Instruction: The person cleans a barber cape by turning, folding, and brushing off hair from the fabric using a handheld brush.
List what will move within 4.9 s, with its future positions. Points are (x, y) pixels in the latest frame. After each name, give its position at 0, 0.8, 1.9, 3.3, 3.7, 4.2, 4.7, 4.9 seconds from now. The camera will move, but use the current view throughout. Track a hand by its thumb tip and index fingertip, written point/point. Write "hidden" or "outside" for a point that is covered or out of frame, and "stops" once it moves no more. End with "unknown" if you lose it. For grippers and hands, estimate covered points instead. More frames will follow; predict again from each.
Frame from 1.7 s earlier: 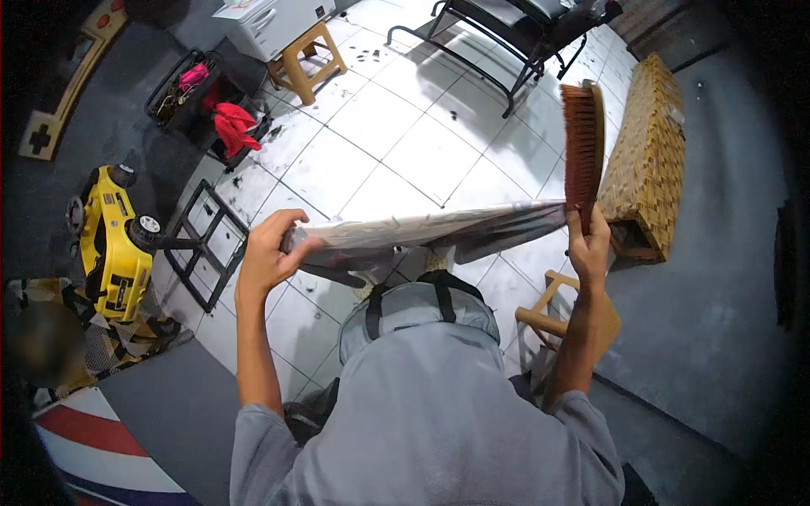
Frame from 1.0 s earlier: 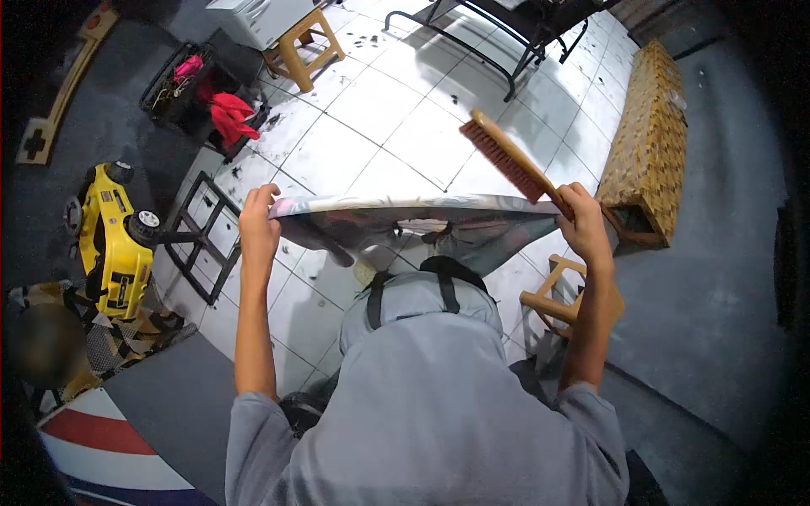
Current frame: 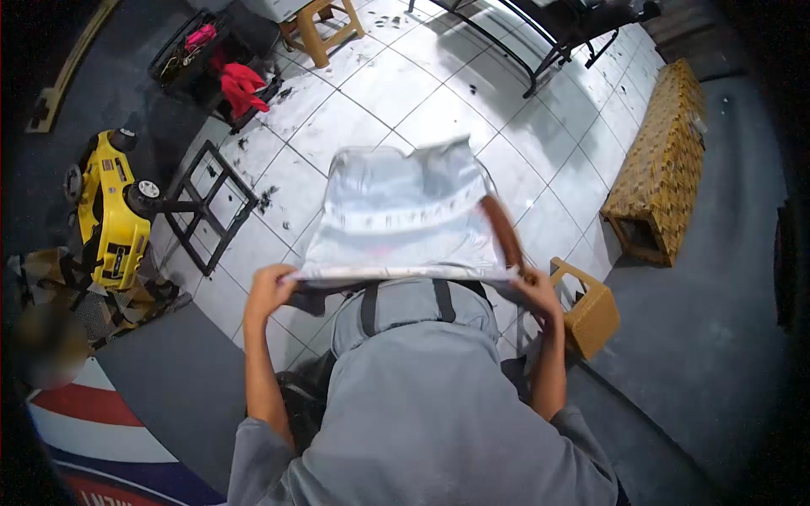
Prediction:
patterned gray barber cape: (408, 221) (431, 203) (412, 144) (449, 148) (449, 168) (450, 162) (513, 210) (495, 212)
wooden hand brush: (502, 235) (460, 161) (420, 236) (432, 137) (491, 197) (437, 200) (520, 147) (589, 130)
left hand: (293, 282)/(295, 271) (447, 232)/(450, 225) (334, 101)/(328, 85) (427, 96)/(421, 71) (377, 89)/(398, 64) (373, 92)/(405, 86) (505, 190)/(500, 175) (499, 232)/(493, 205)
right hand: (514, 284)/(520, 281) (454, 246)/(457, 236) (461, 272)/(461, 269) (460, 195)/(448, 189) (502, 225)/(498, 240) (459, 231)/(458, 222) (498, 195)/(506, 185) (533, 181)/(540, 167)

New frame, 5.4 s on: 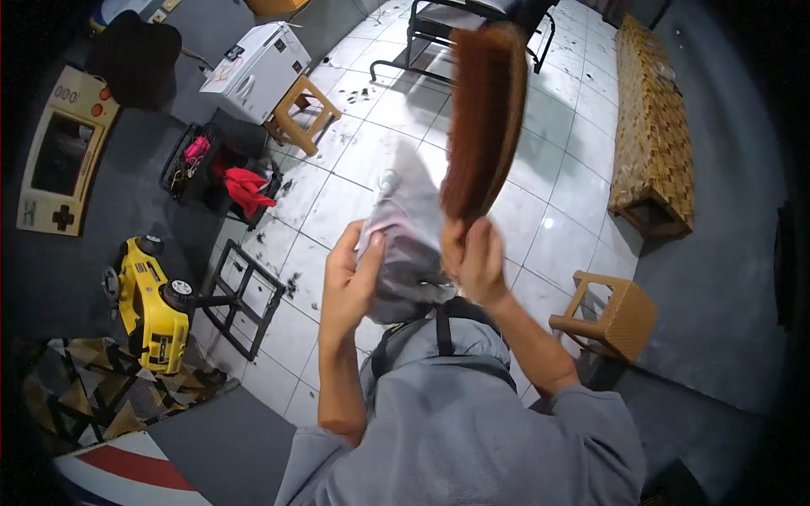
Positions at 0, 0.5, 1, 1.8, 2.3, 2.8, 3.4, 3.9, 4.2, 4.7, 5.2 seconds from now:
patterned gray barber cape: (405, 247) (352, 265) (351, 295) (325, 278) (336, 273) (314, 265) (307, 263) (309, 270) (287, 259) (293, 271) (285, 280)
wooden hand brush: (481, 133) (470, 257) (410, 282) (362, 258) (405, 208) (438, 268) (361, 255) (389, 197) (370, 267) (379, 193) (448, 285)
left hand: (384, 236)/(393, 234) (269, 236)/(283, 223) (296, 276)/(301, 264) (278, 237)/(277, 223) (275, 224)/(283, 214) (246, 230)/(259, 213) (250, 222)/(231, 214) (234, 237)/(219, 235) (226, 227)/(209, 233) (226, 241)/(225, 222) (200, 255)/(198, 242)
right hand: (477, 216)/(447, 239) (484, 274)/(490, 289) (429, 288)/(447, 293) (395, 278)/(405, 286) (435, 244)/(430, 259) (452, 278)/(463, 282) (390, 282)/(388, 282) (425, 230)/(426, 259) (387, 280)/(389, 282) (418, 230)/(417, 254) (458, 286)/(470, 292)

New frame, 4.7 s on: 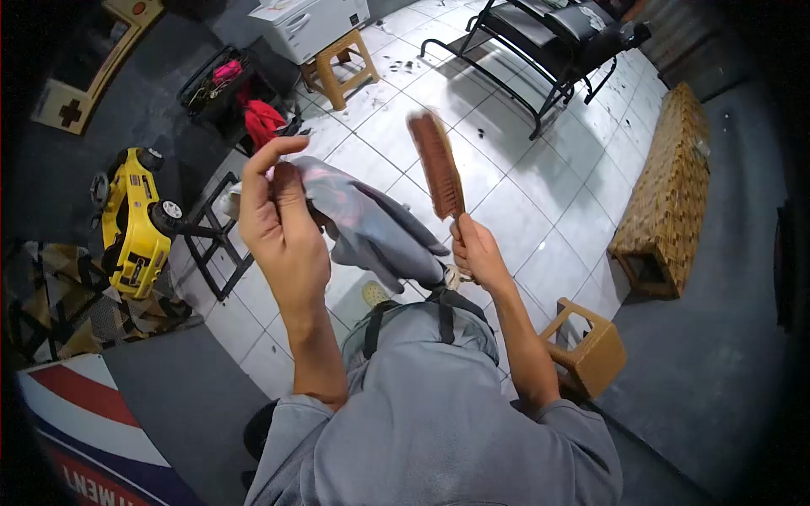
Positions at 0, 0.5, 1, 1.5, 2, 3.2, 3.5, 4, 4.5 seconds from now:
patterned gray barber cape: (364, 225) (349, 233) (400, 232) (408, 239) (422, 256) (457, 271) (474, 240) (429, 239) (429, 203)
wooden hand brush: (437, 168) (454, 277) (412, 195) (463, 210) (442, 263) (460, 253) (453, 149) (458, 128) (453, 175)
left hand: (288, 166)/(297, 143) (244, 174)/(250, 156) (375, 178)/(394, 185) (364, 178)/(377, 179) (342, 228)/(357, 225) (428, 272)/(420, 248) (458, 302)/(440, 284) (457, 262)/(430, 226) (455, 194)/(453, 202)
right hand: (466, 218)/(456, 241) (464, 281)/(472, 290) (437, 244)/(425, 254) (485, 247)/(479, 263) (459, 279)/(463, 283) (463, 267)/(472, 276) (453, 227)/(450, 208) (459, 217)/(458, 208) (480, 246)/(462, 240)

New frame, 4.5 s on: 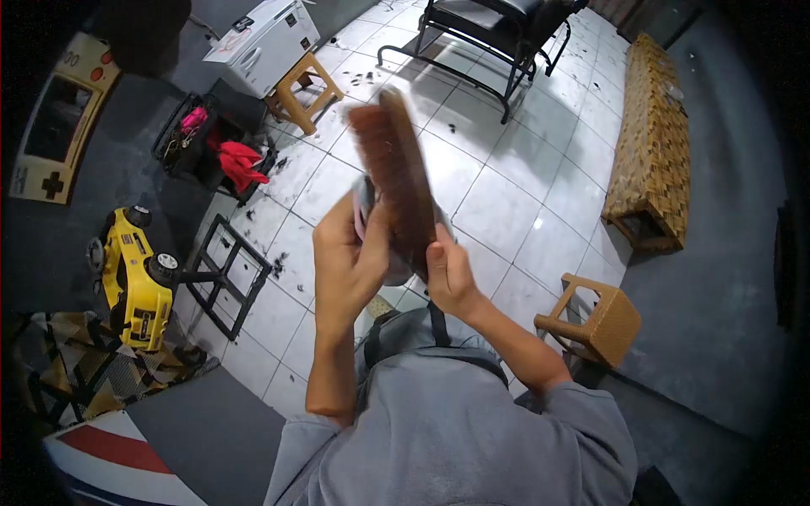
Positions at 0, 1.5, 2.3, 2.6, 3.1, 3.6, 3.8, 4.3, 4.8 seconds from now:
patterned gray barber cape: (367, 215) (361, 216) (353, 208) (333, 194) (347, 217) (332, 239) (338, 240) (351, 238) (368, 249)
wooden hand brush: (397, 181) (398, 151) (441, 161) (377, 219) (456, 195) (423, 267) (459, 265) (350, 217) (433, 205)
left hand: (388, 202)/(392, 208) (356, 204)/(307, 197) (302, 223)/(269, 167) (280, 203)/(228, 151) (281, 213)/(230, 176) (249, 237)/(213, 211) (249, 198)/(217, 200) (319, 238)/(272, 223) (275, 235)/(265, 224)
right hand: (435, 244)/(423, 241) (438, 219)/(419, 239) (461, 214)/(448, 234) (408, 257)/(404, 251) (470, 225)/(463, 243) (442, 282)/(441, 279) (469, 277)/(476, 286) (396, 254)/(387, 252) (463, 232)/(465, 247)

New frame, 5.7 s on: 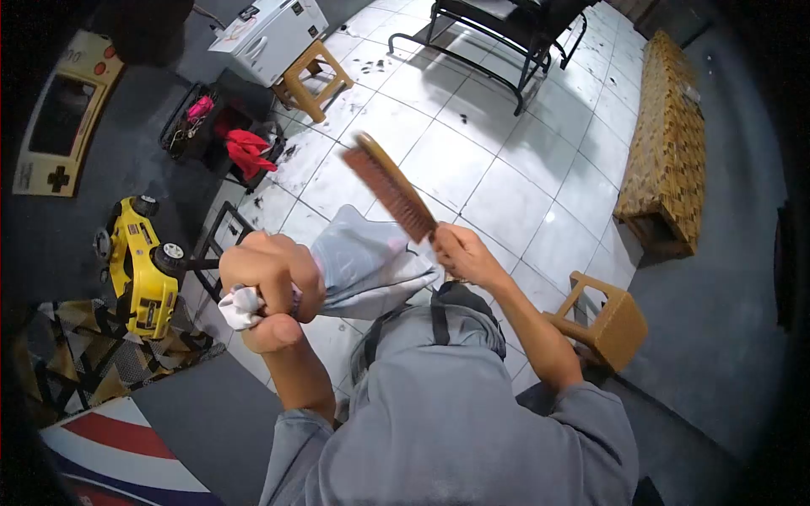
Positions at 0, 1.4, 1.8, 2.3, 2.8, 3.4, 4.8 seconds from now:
patterned gray barber cape: (357, 266) (289, 272) (285, 254) (296, 267) (260, 262) (248, 242) (247, 273)
wooden hand brush: (390, 190) (444, 241) (348, 228) (431, 211) (407, 277) (336, 219) (464, 255)
left hand: (285, 335)/(268, 314) (233, 278)/(170, 258) (274, 270)/(195, 217) (257, 283)/(179, 236) (221, 261)/(162, 241) (268, 244)/(185, 225) (209, 256)/(123, 218)
right hand: (438, 237)/(433, 253) (458, 257)/(468, 267) (392, 270)/(397, 271) (452, 237)/(457, 247) (432, 291)/(429, 285) (387, 261)/(385, 280) (473, 269)/(480, 277)

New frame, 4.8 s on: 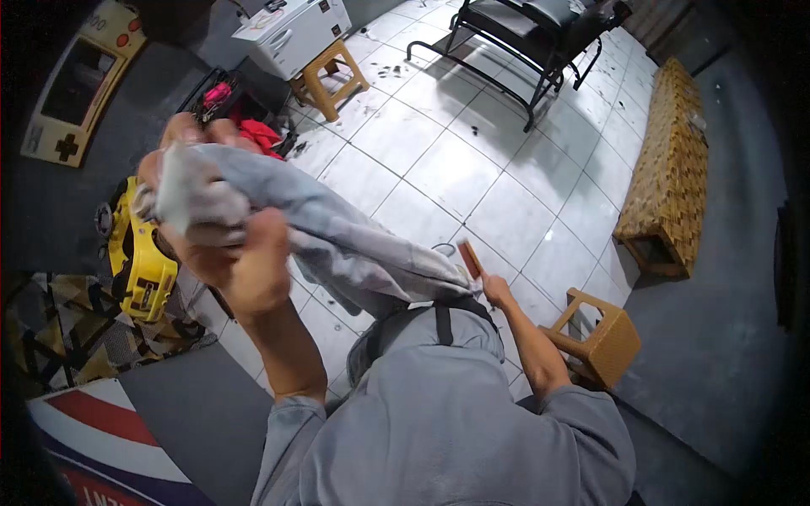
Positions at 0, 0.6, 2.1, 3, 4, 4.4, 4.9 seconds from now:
patterned gray barber cape: (316, 228) (351, 198) (349, 183) (346, 186) (356, 255) (357, 206) (347, 213)
wooden hand brush: (471, 261) (414, 243) (429, 149) (403, 177) (385, 226) (466, 233) (402, 231)
left hand: (278, 204)/(179, 151) (343, 157)/(278, 118) (323, 237)/(318, 204) (370, 172)/(284, 140) (328, 112)/(270, 93) (311, 135)/(265, 101) (296, 106)/(264, 93)
right hand: (479, 275)/(485, 284) (429, 268)/(432, 261) (454, 234)/(426, 227) (442, 239)/(420, 248) (412, 267)/(412, 266) (481, 254)/(484, 266) (422, 257)/(427, 260)

